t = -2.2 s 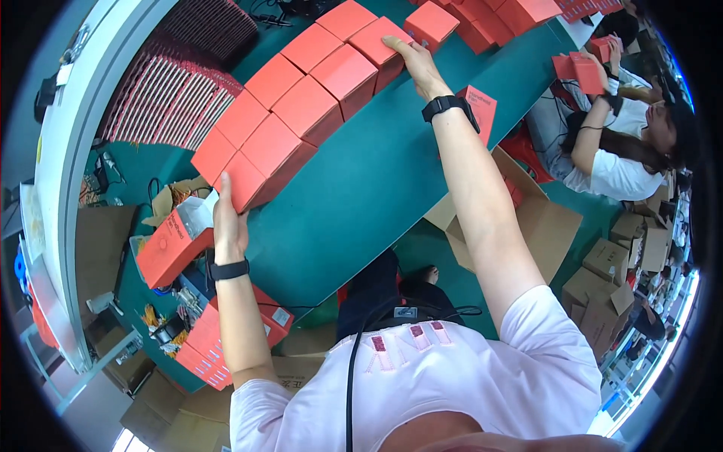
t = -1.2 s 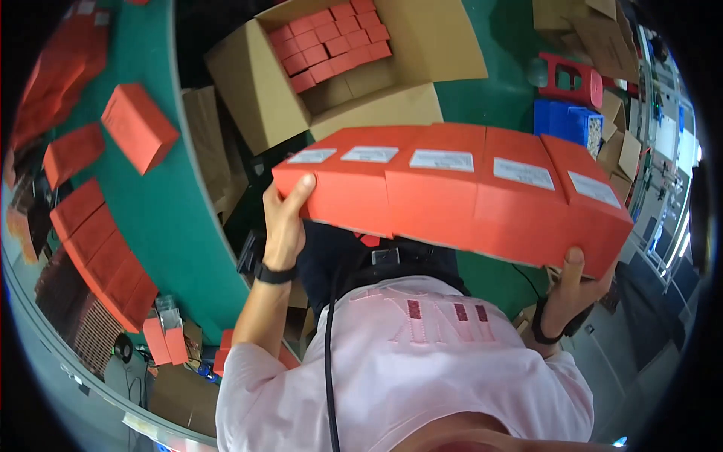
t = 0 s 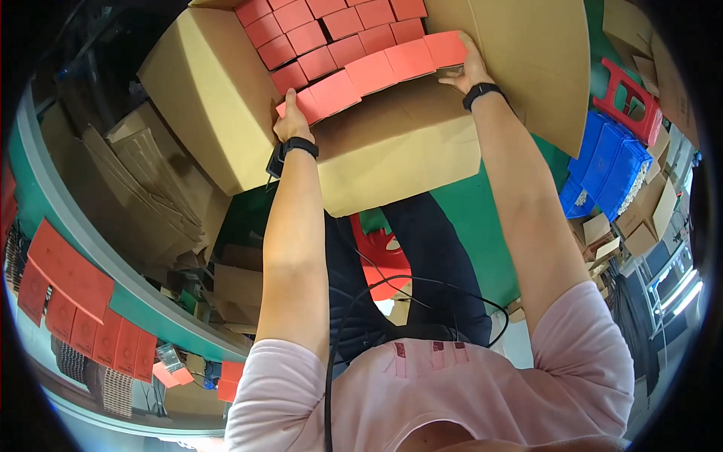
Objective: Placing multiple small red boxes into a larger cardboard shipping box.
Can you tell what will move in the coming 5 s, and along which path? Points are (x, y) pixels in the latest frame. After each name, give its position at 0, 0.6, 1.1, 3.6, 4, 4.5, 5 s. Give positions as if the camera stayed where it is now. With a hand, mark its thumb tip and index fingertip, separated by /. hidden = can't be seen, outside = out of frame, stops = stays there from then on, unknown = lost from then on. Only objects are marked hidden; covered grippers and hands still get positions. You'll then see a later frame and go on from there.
row of five red boxes: (371, 73) (366, 77) (363, 76) (329, 77) stops
small red fan box: (82, 341) (82, 341) (82, 341) (82, 341) (82, 341) (92, 327) outside
small red fan box: (102, 356) (102, 356) (102, 356) (102, 356) (102, 356) (102, 337) (123, 426)
small red fan box: (122, 357) (122, 357) (122, 357) (122, 357) (122, 357) (121, 353) (127, 428)
small red fan box: (139, 379) (139, 379) (139, 379) (139, 379) (139, 379) (136, 366) (135, 404)
left hand: (295, 90)/(291, 112) (297, 82)/(290, 91) (312, 92)/(329, 75) (158, 403)/(155, 383) (139, 364)/(123, 373) (135, 349)/(117, 359) (151, 398)/(128, 406)
right hand: (458, 34)/(457, 44) (438, 49)/(426, 44) (433, 52)/(410, 58) unknown

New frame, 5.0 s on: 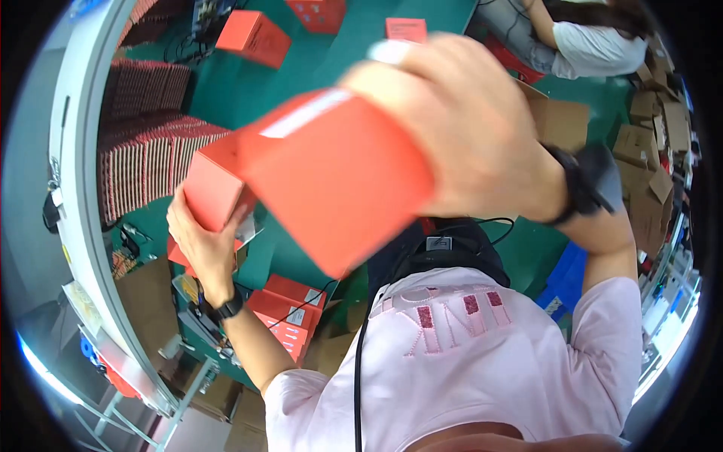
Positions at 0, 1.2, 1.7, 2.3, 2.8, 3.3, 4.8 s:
small red fan box: (333, 175) (498, 158) (474, 154) (472, 153) (464, 156) (464, 155) (488, 162)
small red fan box: (229, 162) hidden hidden (473, 125) (469, 121) (473, 125) (468, 117)
small red fan box: (212, 190) hidden hidden hidden hidden hidden (459, 96)
left hand: (237, 209)/(184, 185) (476, 112)/(488, 94) (478, 152)/(479, 131) (465, 130)/(477, 112) (465, 124)/(471, 103) (470, 129)/(477, 107) (458, 158)/(450, 154)
right hand: (378, 156)/(363, 84) (500, 164)/(507, 145) (473, 158)/(476, 137) (476, 154)/(475, 137) (462, 164)/(462, 143) (476, 163)/(470, 140) (498, 171)/(502, 149)

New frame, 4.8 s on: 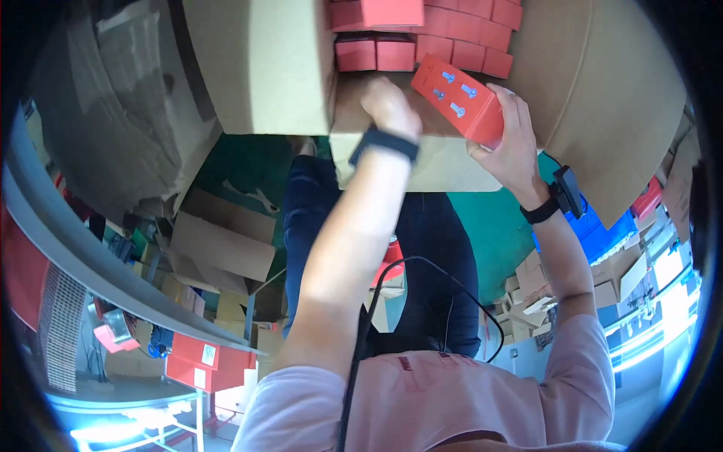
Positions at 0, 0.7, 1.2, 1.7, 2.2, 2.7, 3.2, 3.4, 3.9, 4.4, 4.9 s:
small red fan box: (458, 99) (378, 101) (359, 99) (446, 113) (520, 236) (512, 198) (428, 33) (413, 47) (413, 47) (413, 47) (413, 77)
left hand: (390, 88)/(375, 77) (359, 60)/(358, 51) (342, 52)/(341, 45) (347, 41)/(356, 38) (405, 155)/(393, 137) (392, 126)/(375, 68) (414, 113)/(411, 45) (436, 117)/(454, 61) (480, 17)/(496, 22) (466, 7)/(482, 20) (481, 60)/(502, 50)
right hand: (477, 136)/(489, 87) (404, 120)/(393, 73) (375, 122)/(363, 78) (463, 165)/(499, 115) (537, 292)/(579, 261) (532, 263)/(580, 227) (444, 57)/(453, 19) (476, 31)/(505, 24) (470, 57)/(481, 62) (463, 34)/(465, 36) (425, 80)/(459, 72)

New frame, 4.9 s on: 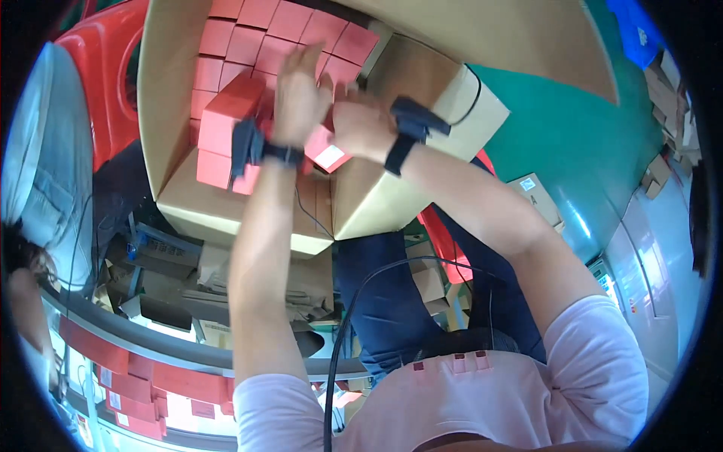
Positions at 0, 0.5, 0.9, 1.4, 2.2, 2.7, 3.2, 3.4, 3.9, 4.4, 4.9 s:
small red fan box: (329, 145) (317, 119) (383, 106) (383, 64) (388, 52) (398, 48) (345, 72) stops
small red fan box: (232, 113) (232, 113) (232, 113) (232, 113) (232, 113) (232, 113) (232, 113) (237, 107) (364, 122) (361, 115) (351, 108)
left hand: (326, 76)/(319, 44) (307, 126)/(310, 121) (337, 89)/(364, 80) (368, 47)/(386, 39) (368, 52)/(374, 43) (339, 141)/(352, 119) (318, 218)/(333, 190) (315, 211)/(331, 183) (343, 94)/(350, 86) (356, 84)/(359, 75) (348, 87)/(353, 82)
right hand: (335, 136)/(345, 88) (313, 133)/(324, 125) (364, 92)/(372, 70) (370, 90)/(371, 40) (396, 74)/(379, 37) (400, 45)/(403, 36) (234, 125)/(178, 120) (251, 110)/(214, 94) (414, 116)/(355, 108) (411, 99)/(353, 93) (399, 92)/(342, 86)

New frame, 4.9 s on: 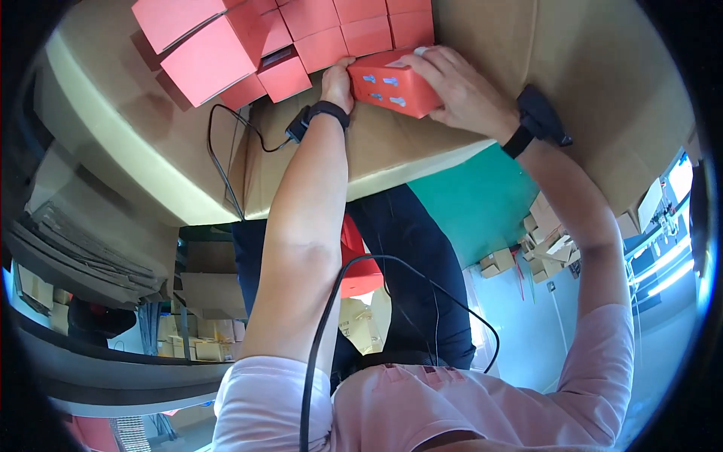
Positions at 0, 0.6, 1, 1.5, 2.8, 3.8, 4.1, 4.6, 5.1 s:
small red fan box: (395, 84) (372, 71) (392, 64) (407, 65) stops
small red fan box: (211, 59) (211, 59) (211, 59) (211, 59) (358, 96) (360, 75) (354, 71) (360, 74) (360, 74)
small red fan box: (177, 18) (177, 18) (177, 18) (177, 18) (177, 18) (177, 18) (177, 18) (234, 25) (329, 112)
left hand: (347, 57)/(352, 56) (377, 72)/(362, 62) (387, 67)/(380, 59) (332, 137)/(346, 120) (326, 73)/(326, 65) (355, 82)/(361, 81) (367, 84)/(369, 80) (302, 303)/(319, 263) (321, 106)/(310, 101)
right hand: (433, 106)/(409, 59) (396, 73)/(403, 38) (412, 74)/(429, 54) (275, 42)/outside (396, 110)/(357, 63) (377, 86)/(370, 45) (373, 78)/(373, 22) (259, 30)/outside (373, 116)/(337, 70)

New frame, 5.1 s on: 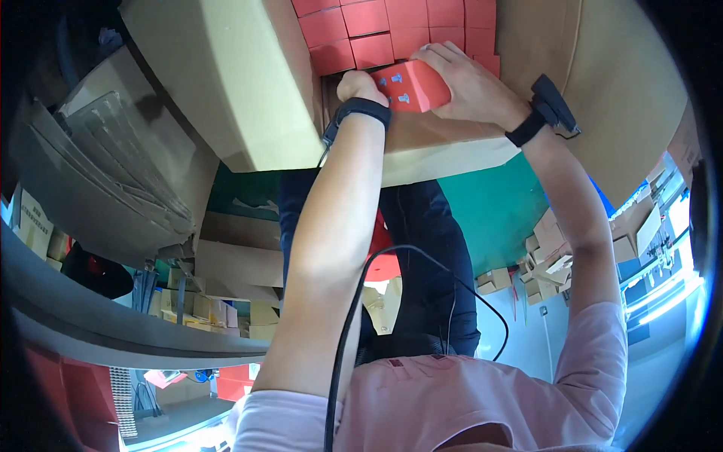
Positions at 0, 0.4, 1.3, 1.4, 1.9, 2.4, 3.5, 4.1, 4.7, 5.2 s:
small red fan box: (409, 87) (401, 89) (378, 81) (372, 76) (373, 78) (372, 73) hidden hidden hidden hidden
small red fan box: hidden hidden hidden hidden hidden hidden hidden outside (467, 358) (456, 353)
left hand: (374, 91)/(363, 85) (351, 70)/(353, 60) (352, 79)/(354, 81) (350, 71)/(354, 73) (368, 62)/(364, 60) (365, 60)/(357, 55) (194, 429)/(164, 390) outside (490, 265)/(355, 201) (375, 234)/(444, 198)
right hand: (437, 99)/(417, 57) (437, 108)/(413, 63) (392, 85)/(415, 61) (379, 81)/(404, 59) (440, 85)/(445, 73) (438, 85)/(446, 66) unknown

